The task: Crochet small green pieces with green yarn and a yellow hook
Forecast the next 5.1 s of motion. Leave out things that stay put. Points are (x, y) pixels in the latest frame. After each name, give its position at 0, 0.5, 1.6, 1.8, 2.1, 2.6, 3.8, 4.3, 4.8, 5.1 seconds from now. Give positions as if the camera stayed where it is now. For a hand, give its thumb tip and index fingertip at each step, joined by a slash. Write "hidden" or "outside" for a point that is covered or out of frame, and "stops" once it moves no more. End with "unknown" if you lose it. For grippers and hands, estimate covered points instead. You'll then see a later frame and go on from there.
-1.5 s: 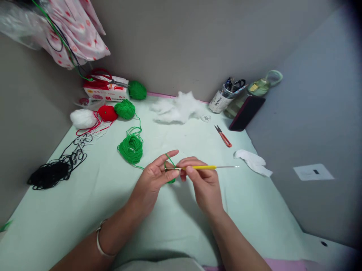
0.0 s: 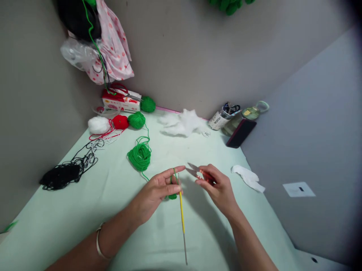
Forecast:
yellow crochet hook: (182, 213) (182, 217) (189, 180) (192, 178) (192, 176) (185, 179) (183, 197) stops
red thread snips: (201, 174) (189, 182) (184, 167) (184, 167) (184, 167) (184, 167) (182, 178) (187, 169) (178, 170) (178, 170)
small green crocheted piece: (173, 192) (171, 198) (165, 185) (167, 187) (167, 187) (170, 194) (161, 184) (162, 185) (168, 181) (175, 178)
left hand: (183, 185)/(185, 167) (183, 188)/(186, 172) (177, 183)/(179, 184) (176, 187)/(177, 189) (177, 188)/(175, 190) (172, 195)/(173, 197) (165, 170)/(164, 166) (169, 173)/(168, 170) (171, 171)/(170, 170) (168, 172)/(165, 166)
right hand: (197, 177)/(198, 173) (187, 182)/(185, 179) (181, 178)/(187, 189) (183, 176)/(188, 189) (184, 175)/(186, 187) (176, 180)/(184, 193) (180, 179)/(176, 180) (187, 172)/(187, 166) (173, 181)/(174, 179) (181, 178)/(179, 177)

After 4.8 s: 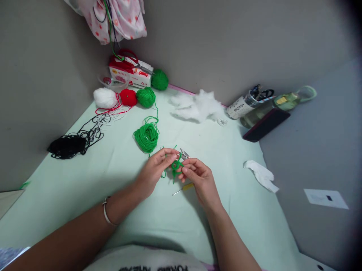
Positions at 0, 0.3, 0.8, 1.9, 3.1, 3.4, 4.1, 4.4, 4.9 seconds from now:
red thread snips: (186, 156) (186, 156) (186, 156) (186, 156) (186, 156) (193, 159) (191, 167) (192, 167) (200, 162)
small green crocheted piece: (176, 166) (184, 165) (189, 162) (186, 166) (171, 166) (172, 166) (171, 166) (173, 166) (174, 168)
left hand: (180, 157)/(179, 156) (176, 157)/(173, 150) (173, 158)/(173, 152) (184, 169)/(180, 170) (177, 156)/(172, 153) (178, 158)/(174, 154) (177, 159)/(172, 153) (179, 163)/(175, 156) (180, 163)/(177, 158)
right hand: (181, 168)/(182, 165) (190, 165)/(188, 164) (195, 164)/(191, 162) (188, 168)/(186, 167) (196, 179)/(190, 173) (199, 167)/(195, 158) (188, 172)/(186, 164) (187, 170)/(185, 165) (196, 165)/(193, 162)

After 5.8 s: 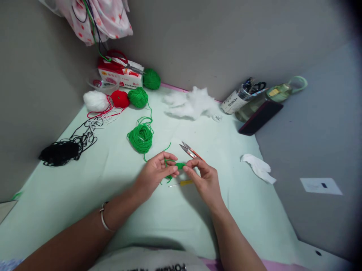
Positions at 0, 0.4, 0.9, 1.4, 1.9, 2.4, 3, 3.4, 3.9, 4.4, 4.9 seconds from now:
small green crocheted piece: (179, 166) (178, 168) (178, 167) (178, 168) (158, 151) (147, 145) (164, 154) (176, 168) (223, 138) (214, 143) (215, 145)
left hand: (180, 166)/(176, 161) (177, 166)/(175, 166) (178, 164)/(176, 158) (180, 165)/(177, 161) (159, 146)/(158, 147) (147, 139)/(145, 141) (163, 150)/(161, 150) (178, 167)/(175, 161) (162, 147)/(161, 148) (164, 151)/(164, 151) (167, 152)/(166, 153)
right hand: (184, 167)/(186, 171) (183, 167)/(179, 167) (183, 169)/(184, 161) (183, 168)/(181, 161) (189, 164)/(186, 163) (168, 161)/(164, 150) (187, 169)/(180, 171) (181, 168)/(179, 158) (230, 139)/(228, 134) (216, 151)/(209, 149) (208, 152)/(204, 153)

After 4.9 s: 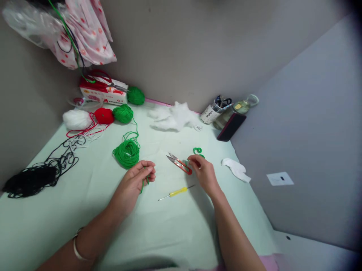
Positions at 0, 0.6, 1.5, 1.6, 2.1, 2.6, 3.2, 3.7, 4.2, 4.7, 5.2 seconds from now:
loose coil of green yarn: (127, 153) (127, 153) (127, 153) (127, 153) (127, 153) (127, 153) (128, 154) (127, 154) (128, 140) (122, 134) (126, 139)
left hand: (155, 166)/(154, 166) (149, 162)/(164, 163) (171, 180)/(175, 183) (174, 183)/(175, 186) (173, 184)/(173, 187) (178, 204)/(179, 200) (127, 169)/(132, 158) (131, 156)/(129, 153) (126, 130)/(126, 131) (106, 123)/(121, 124) (133, 137)/(131, 130)
right hand: (193, 161)/(189, 162) (212, 164)/(210, 162) (210, 174)/(207, 172) (214, 172)/(209, 171) (184, 177)/(177, 179) (229, 171)/(225, 168) (160, 195)/(154, 195) (167, 171)/(163, 166) (178, 158)/(171, 161) (300, 191)/(280, 202) (320, 175)/(300, 184)

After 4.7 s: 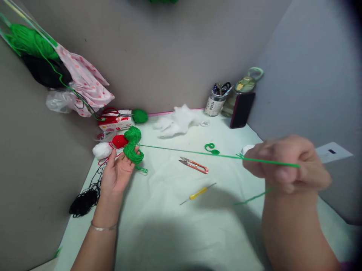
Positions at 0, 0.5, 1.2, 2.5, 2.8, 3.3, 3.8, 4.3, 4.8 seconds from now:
yellow crochet hook: (199, 193) (199, 193) (199, 193) (194, 194) (194, 191) (199, 172) (199, 174) (193, 169) (194, 169)
loose coil of green yarn: (134, 153) (137, 156) (139, 148) stops
left hand: (118, 148)/(129, 145) (140, 153)/(139, 147) (138, 156)/(137, 168) (172, 173)/(176, 174) (169, 172)/(169, 170) (182, 182)/(181, 172) (179, 180)/(178, 172) (174, 175)/(170, 169) (173, 175)/(169, 169)
right hand: (286, 167)/(277, 184) (306, 144)/(295, 159) (194, 185)/(191, 193) (193, 195)/(191, 195) (201, 190)/(198, 195) (198, 174)/(196, 173) (194, 177)/(189, 177) (211, 161)/(208, 162) (211, 161)/(212, 158)

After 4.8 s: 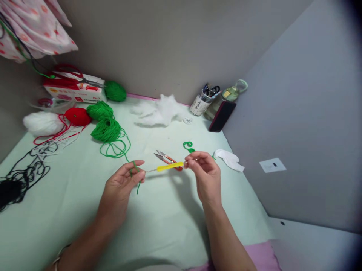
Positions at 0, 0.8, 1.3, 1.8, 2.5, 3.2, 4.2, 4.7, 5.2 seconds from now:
yellow crochet hook: (171, 166) (160, 181) (175, 164) (165, 184) (174, 180) (176, 183) (172, 206) (175, 179) (176, 172)
left hand: (146, 170)/(142, 162) (149, 174)/(147, 163) (127, 159)/(128, 161) (127, 167)/(148, 176) (157, 178)/(161, 167) (154, 176)/(157, 169) (151, 176)/(154, 161) (157, 184)/(156, 167) (160, 186)/(162, 176)
right hand: (190, 160)/(192, 157) (140, 190)/(146, 188) (161, 172)/(167, 175) (146, 197)/(154, 196) (157, 181)/(155, 183) (168, 181)/(156, 179) (159, 192)/(147, 185) (167, 177)/(159, 187) (173, 169)/(167, 187)

